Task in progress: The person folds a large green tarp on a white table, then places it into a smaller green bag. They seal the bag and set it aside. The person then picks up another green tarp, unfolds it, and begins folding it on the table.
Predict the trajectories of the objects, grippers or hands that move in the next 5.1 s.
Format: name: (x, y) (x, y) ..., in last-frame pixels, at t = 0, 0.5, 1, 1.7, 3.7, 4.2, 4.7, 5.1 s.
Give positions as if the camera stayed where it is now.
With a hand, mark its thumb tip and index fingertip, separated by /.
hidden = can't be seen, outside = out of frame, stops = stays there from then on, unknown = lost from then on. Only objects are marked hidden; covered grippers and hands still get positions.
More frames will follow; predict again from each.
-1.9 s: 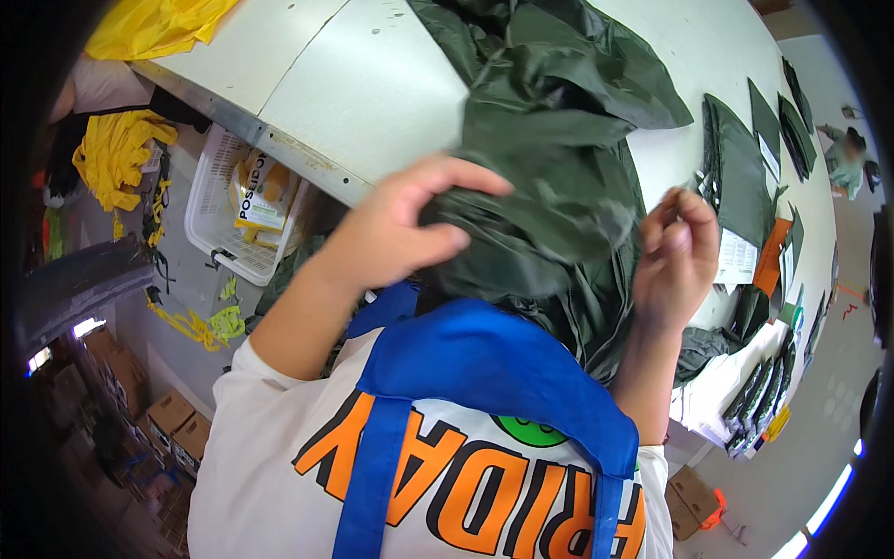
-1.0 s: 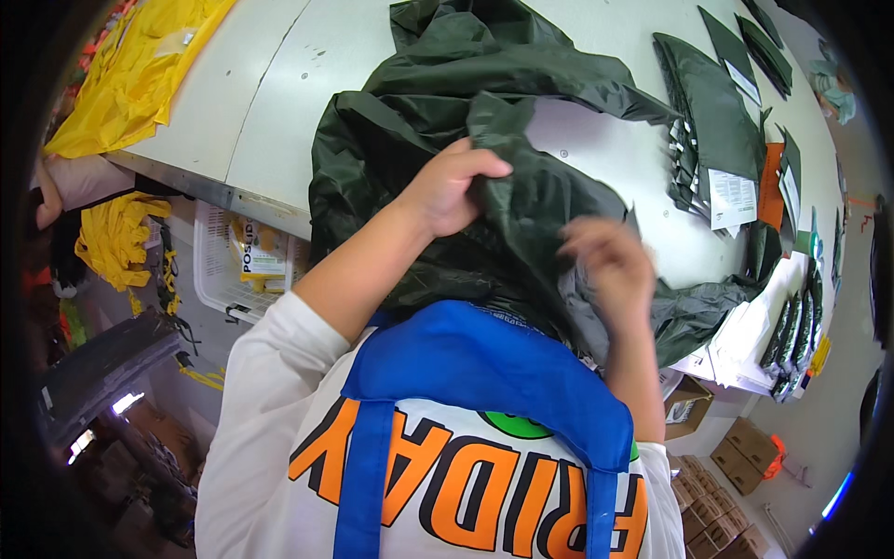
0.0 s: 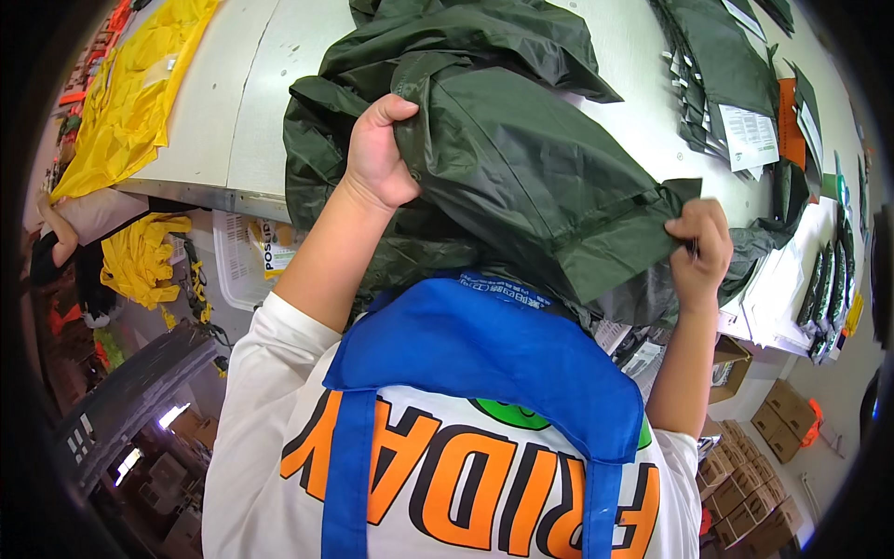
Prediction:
dark green rain jacket: (475, 161) (495, 173) (462, 151) (466, 138) (508, 121) (448, 109) (431, 108) (428, 105)
small metal thread snips: (693, 247) (644, 314) (698, 281) (729, 204) hidden (506, 189) (480, 91) (475, 89)
left hand: (406, 103)/(457, 90) (378, 137)/(431, 111) (405, 181)/(426, 138) (342, 9)/(345, 9) (440, 139)/(438, 131) (473, 132)/(476, 121) (466, 140)/(466, 117) (463, 142)/(465, 121)
right hand: (674, 232)/(676, 225) (626, 293)/(631, 291) (676, 272)/(680, 266) (706, 204)/(710, 200) (617, 66)/(645, 58) (493, 182)/(488, 143) (480, 111)/(484, 88) (479, 108)/(481, 79)

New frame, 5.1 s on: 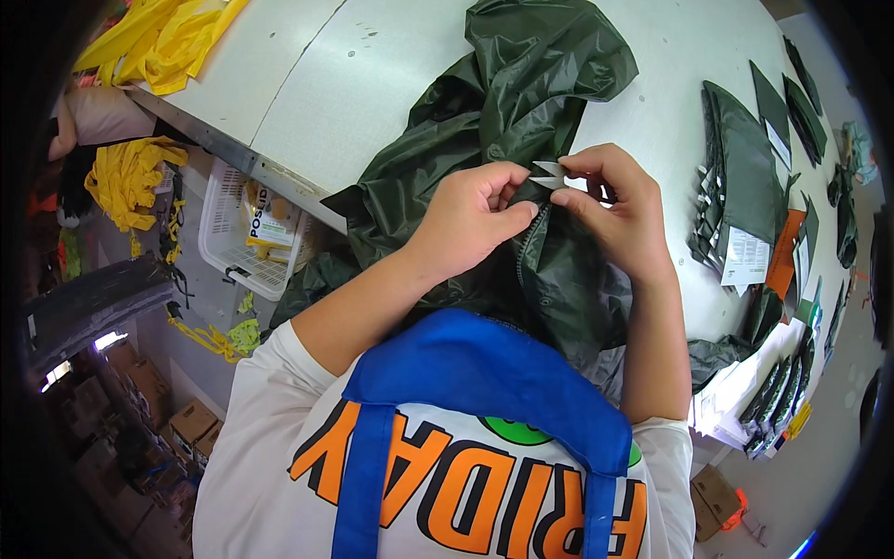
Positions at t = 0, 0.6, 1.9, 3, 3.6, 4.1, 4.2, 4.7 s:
dark green rain jacket: (510, 168) (511, 169) (520, 176) (512, 191) (506, 197) (502, 194) (503, 193) (512, 184)
small metal thread snips: (562, 176) (576, 182) (602, 201) (588, 214) (537, 229) (535, 224) (536, 223) (582, 205)
left hand: (525, 213)/(533, 193) (526, 215)/(535, 200) (529, 207)/(530, 204) (496, 230)/(512, 204) (486, 220)/(488, 206) (480, 212)/(476, 199) (479, 212)/(474, 200) (511, 212)/(509, 209)
right hand: (559, 195)/(569, 168) (570, 200)/(577, 177) (571, 210)/(563, 176) (566, 230)/(565, 226) (521, 247)/(520, 247) (520, 238)/(516, 240) (521, 238)/(516, 240) (550, 223)/(553, 213)

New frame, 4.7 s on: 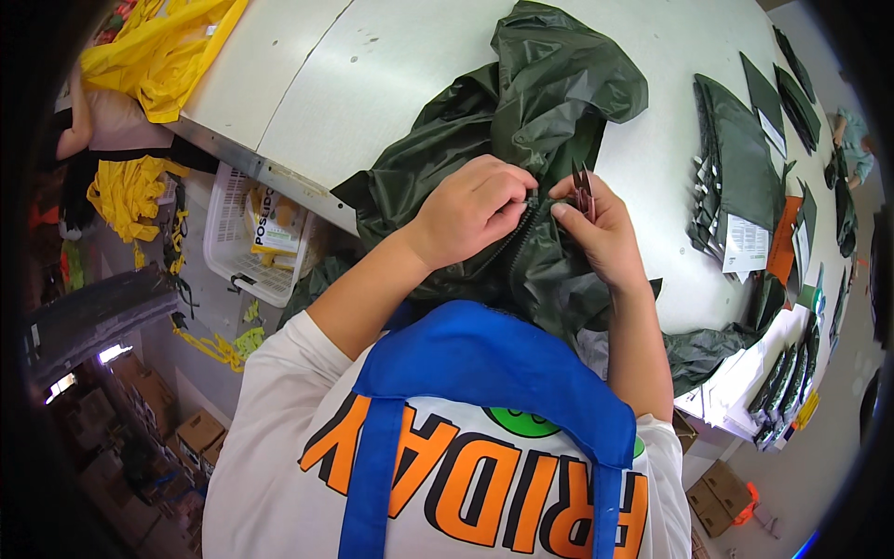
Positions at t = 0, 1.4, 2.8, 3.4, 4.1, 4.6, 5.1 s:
dark green rain jacket: (517, 175) (545, 178) (575, 193) (542, 204) (539, 192) (545, 197) (568, 181)
small metal thread snips: (584, 193) (625, 194) (624, 342) (612, 388) (559, 53) (582, 76) (680, 347)
left hand: (517, 202)/(515, 197) (554, 262)/(553, 226) outside outside (494, 21)/outside outside outside
right hand: (554, 212)/(557, 202) (589, 200)/(610, 191) (613, 350)/(624, 339) (607, 391)/(613, 384) (529, 48)/(518, 72) (546, 84)/(546, 104) (667, 345)/(669, 352)

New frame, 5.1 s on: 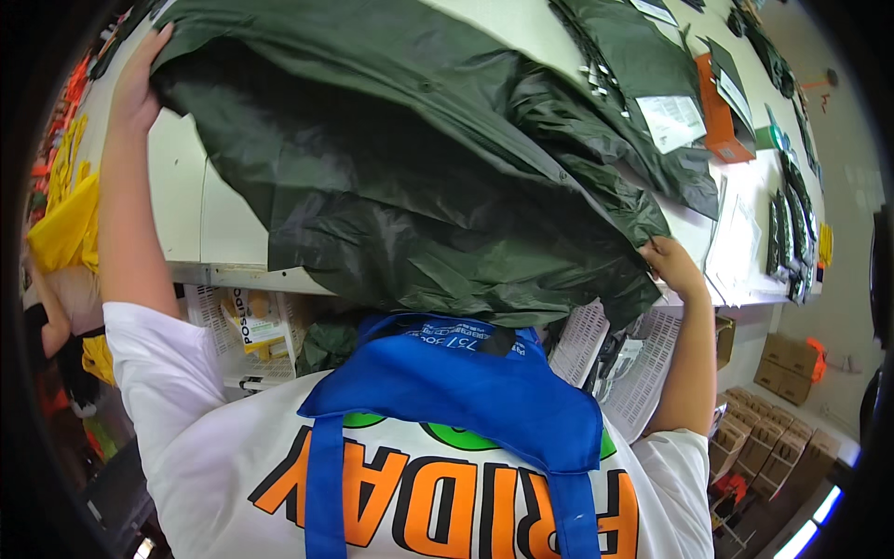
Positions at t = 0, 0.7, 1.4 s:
dark green rain jacket: (426, 154) (445, 178) (452, 178)
small metal thread snips: (652, 246) (617, 231) hidden
left hand: (168, 28)/(184, 20) (500, 203)/(503, 191) (472, 204)/(465, 191)
right hand: (638, 251)/(644, 256) (603, 236)/(612, 232) (625, 231)/(633, 228)

